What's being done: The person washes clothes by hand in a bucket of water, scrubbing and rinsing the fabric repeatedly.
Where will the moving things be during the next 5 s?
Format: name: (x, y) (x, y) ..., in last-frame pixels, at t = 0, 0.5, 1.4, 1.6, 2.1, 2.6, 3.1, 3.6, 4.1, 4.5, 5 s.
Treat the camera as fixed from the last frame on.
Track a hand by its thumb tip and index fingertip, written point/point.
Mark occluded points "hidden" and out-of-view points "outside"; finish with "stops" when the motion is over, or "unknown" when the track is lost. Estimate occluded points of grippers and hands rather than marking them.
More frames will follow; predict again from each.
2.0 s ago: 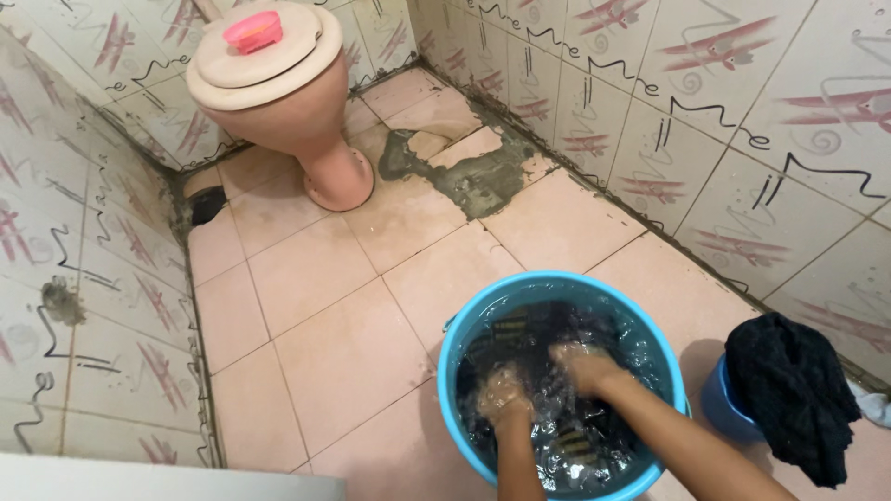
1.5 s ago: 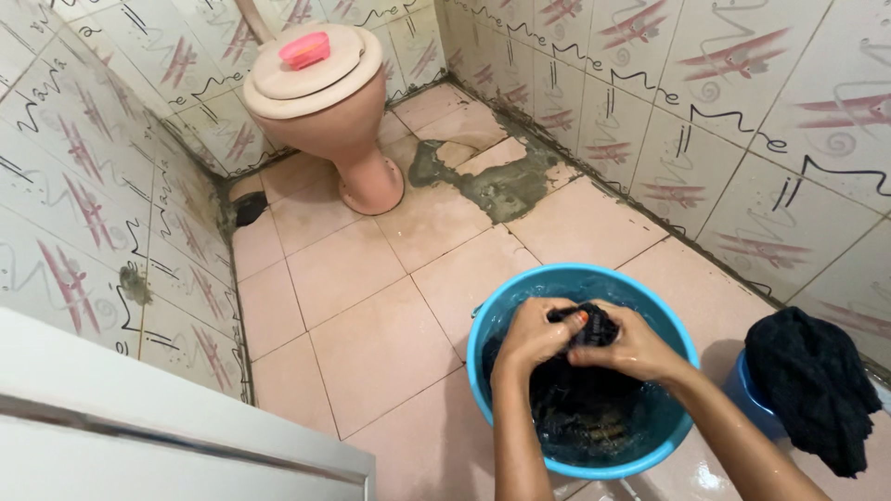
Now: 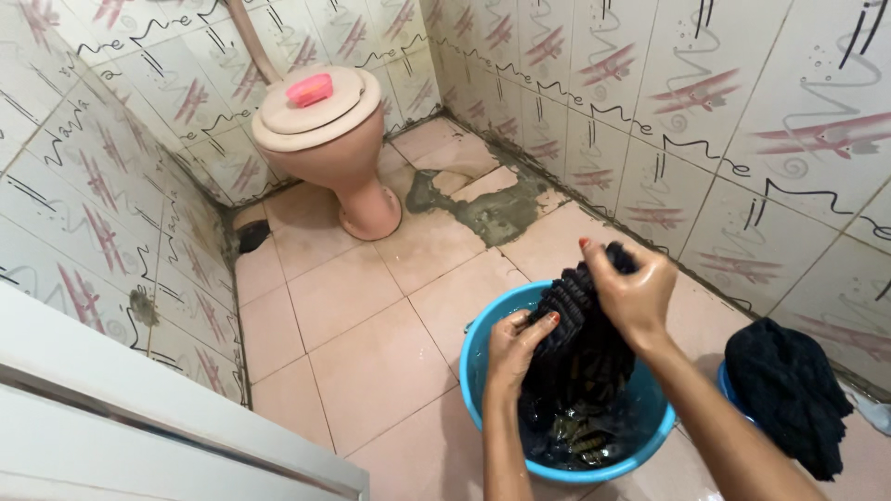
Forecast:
dark garment with grey and yellow stripes: (578, 355) (579, 337) (573, 338) (575, 397) (562, 386) (597, 321) (572, 373) (565, 381) (562, 403) (559, 398) (563, 394)
left hand: (554, 315)/(552, 326) (490, 319)/(504, 313) (526, 267)/(529, 270) (544, 377)/(529, 360) (532, 399)/(531, 381) (505, 280)/(484, 210) (516, 323)/(515, 309) (526, 379)/(525, 369) (538, 346)/(534, 331) (522, 347)/(518, 330) (519, 348)/(519, 324)
right hand: (584, 241)/(595, 262) (606, 204)/(614, 239) (572, 253)/(577, 254) (562, 358)/(576, 323) (584, 368)/(580, 361) (682, 192)/(672, 209) (593, 334)/(595, 302) (582, 408)/(588, 379) (546, 371)/(543, 320) (551, 372)/(546, 339) (558, 360)/(557, 350)

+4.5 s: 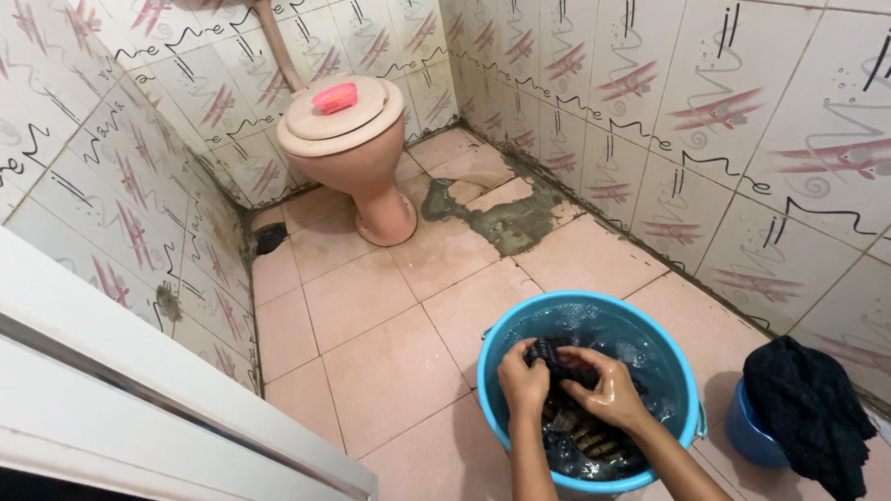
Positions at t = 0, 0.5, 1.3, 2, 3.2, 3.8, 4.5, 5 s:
dark garment with grey and yellow stripes: (575, 411) (579, 408) (608, 392) (614, 383) (604, 359) (572, 406) (587, 323) (604, 283)
left hand: (538, 359)/(534, 342) (535, 360)/(535, 336) (562, 382)/(556, 347) (574, 379)/(577, 356) (530, 327)/(512, 320) (557, 425)/(538, 402) (509, 278)/(512, 269) (519, 227)/(515, 219)
right hand: (567, 385)/(562, 352) (574, 373)/(573, 363) (691, 336)/(688, 343) (677, 333)/(653, 331) (660, 252)/(663, 241) (609, 418)/(604, 412) (652, 224)/(643, 221) (719, 161)/(710, 162)

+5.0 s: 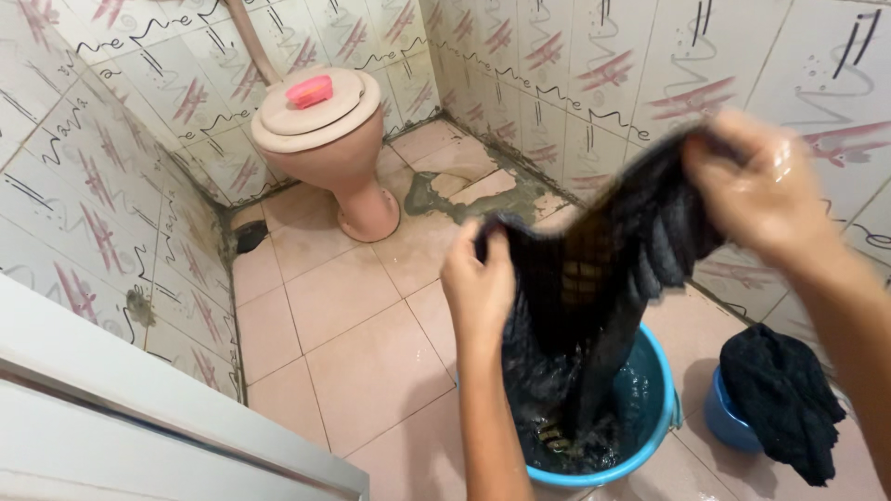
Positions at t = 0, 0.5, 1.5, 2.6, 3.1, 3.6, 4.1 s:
dark garment with grey and yellow stripes: (585, 285) (554, 389) (599, 255) (560, 394) (607, 342) (588, 327) (553, 403)
left hand: (498, 228)/(495, 220) (547, 409)/(529, 371) (501, 230)/(507, 196) (544, 421)/(529, 416) (499, 266)/(515, 268) (504, 258)/(497, 264) (536, 427)/(512, 374)
right hand: (698, 160)/(689, 161) (594, 402)/(586, 378) (728, 111)/(702, 110) (579, 417)/(575, 407) (672, 224)/(655, 220) (599, 247)/(593, 230) (586, 414)/(587, 404)

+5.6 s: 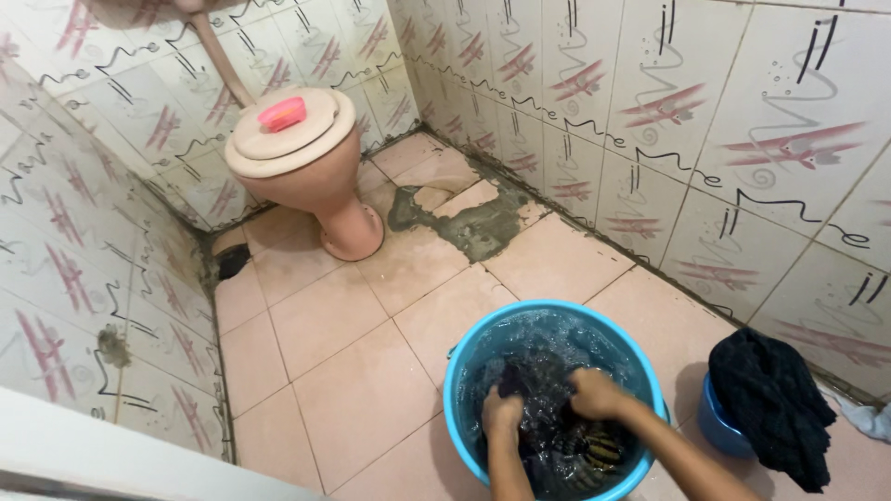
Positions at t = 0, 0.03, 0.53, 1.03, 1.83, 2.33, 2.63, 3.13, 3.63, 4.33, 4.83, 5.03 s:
dark garment with grey and yellow stripes: (551, 420) (554, 420) (558, 326) (549, 393) (552, 424) (549, 385) (551, 380) (556, 385) (563, 418) (560, 410) (538, 403) (545, 384)
left hand: (512, 390)/(500, 386) (509, 380)/(499, 382) (465, 265)/(451, 237) (495, 345)/(481, 335) (501, 349)/(493, 360) (454, 334)/(484, 336) (460, 331)/(494, 333) (502, 353)/(506, 347) (502, 369)/(517, 373) (495, 387)/(511, 382) (497, 355)/(503, 354) (469, 321)/(484, 338)
right hand: (584, 398)/(575, 390) (587, 391)/(575, 381) (628, 214)/(602, 206) (581, 350)/(549, 314) (560, 379)/(559, 374) (592, 315)/(572, 320) (599, 313)/(578, 315) (598, 313)/(575, 317) (521, 395)/(518, 396) (483, 411)/(500, 412) (543, 323)/(555, 326) (590, 316)/(586, 327)

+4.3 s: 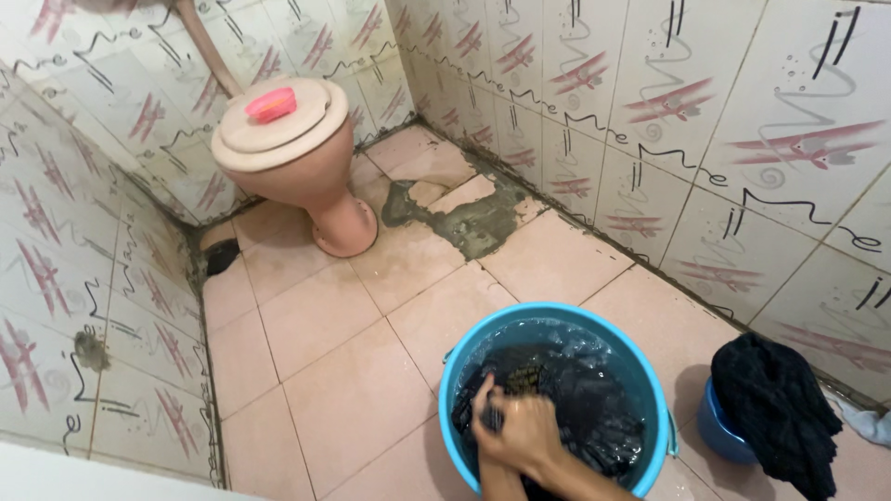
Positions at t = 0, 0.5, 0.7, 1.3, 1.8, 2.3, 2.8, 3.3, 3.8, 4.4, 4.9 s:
dark garment with grey and yellow stripes: (557, 411) (535, 405) (543, 386) (551, 418) (562, 398) (575, 292) (546, 415) (549, 430) (553, 380) (547, 420) (541, 405)
left hand: (489, 386)/(506, 380) (492, 354)/(498, 353) (463, 320)/(478, 337) (534, 444)/(515, 397) (512, 328)/(500, 305) (488, 254)/(452, 210) (523, 406)/(512, 372) (545, 452)/(541, 439) (462, 318)/(426, 267) (505, 344)/(501, 321) (533, 359)/(529, 326)
right hand: (478, 416)/(496, 416) (540, 322)/(552, 324) (590, 315)/(585, 326) (552, 427)/(543, 399) (577, 336)/(574, 328) (655, 119)/(637, 152) (558, 415)/(547, 380) (576, 441)/(576, 435) (619, 275)/(611, 286) (539, 350)/(531, 333) (580, 347)/(565, 337)

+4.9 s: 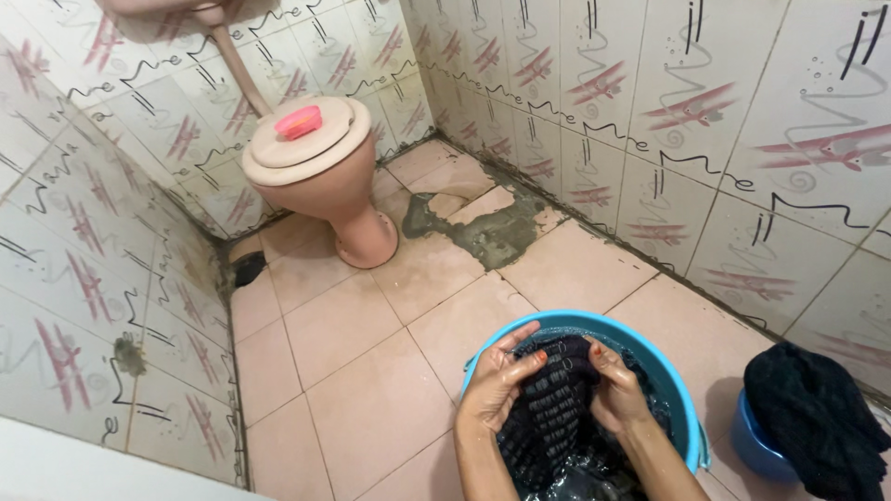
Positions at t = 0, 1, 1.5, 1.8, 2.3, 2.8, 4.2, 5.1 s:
dark garment with grey and yellow stripes: (554, 406) (563, 415) (562, 424) (560, 415) (576, 405) (589, 405) (586, 394) (604, 407)
left hand: (546, 358)/(543, 326) (544, 352)/(554, 344) (567, 367)/(561, 357) (539, 357)/(533, 345) (498, 354)/(513, 341) (491, 373)/(514, 362) (556, 333)/(585, 327) (664, 353)/(686, 352)
right hand: (595, 349)/(580, 339) (601, 348)/(581, 343) (585, 350)/(576, 349) (616, 341)/(604, 342) (505, 376)/(501, 364) (482, 385)/(503, 341) (619, 403)/(629, 365) (739, 409)/(737, 387)

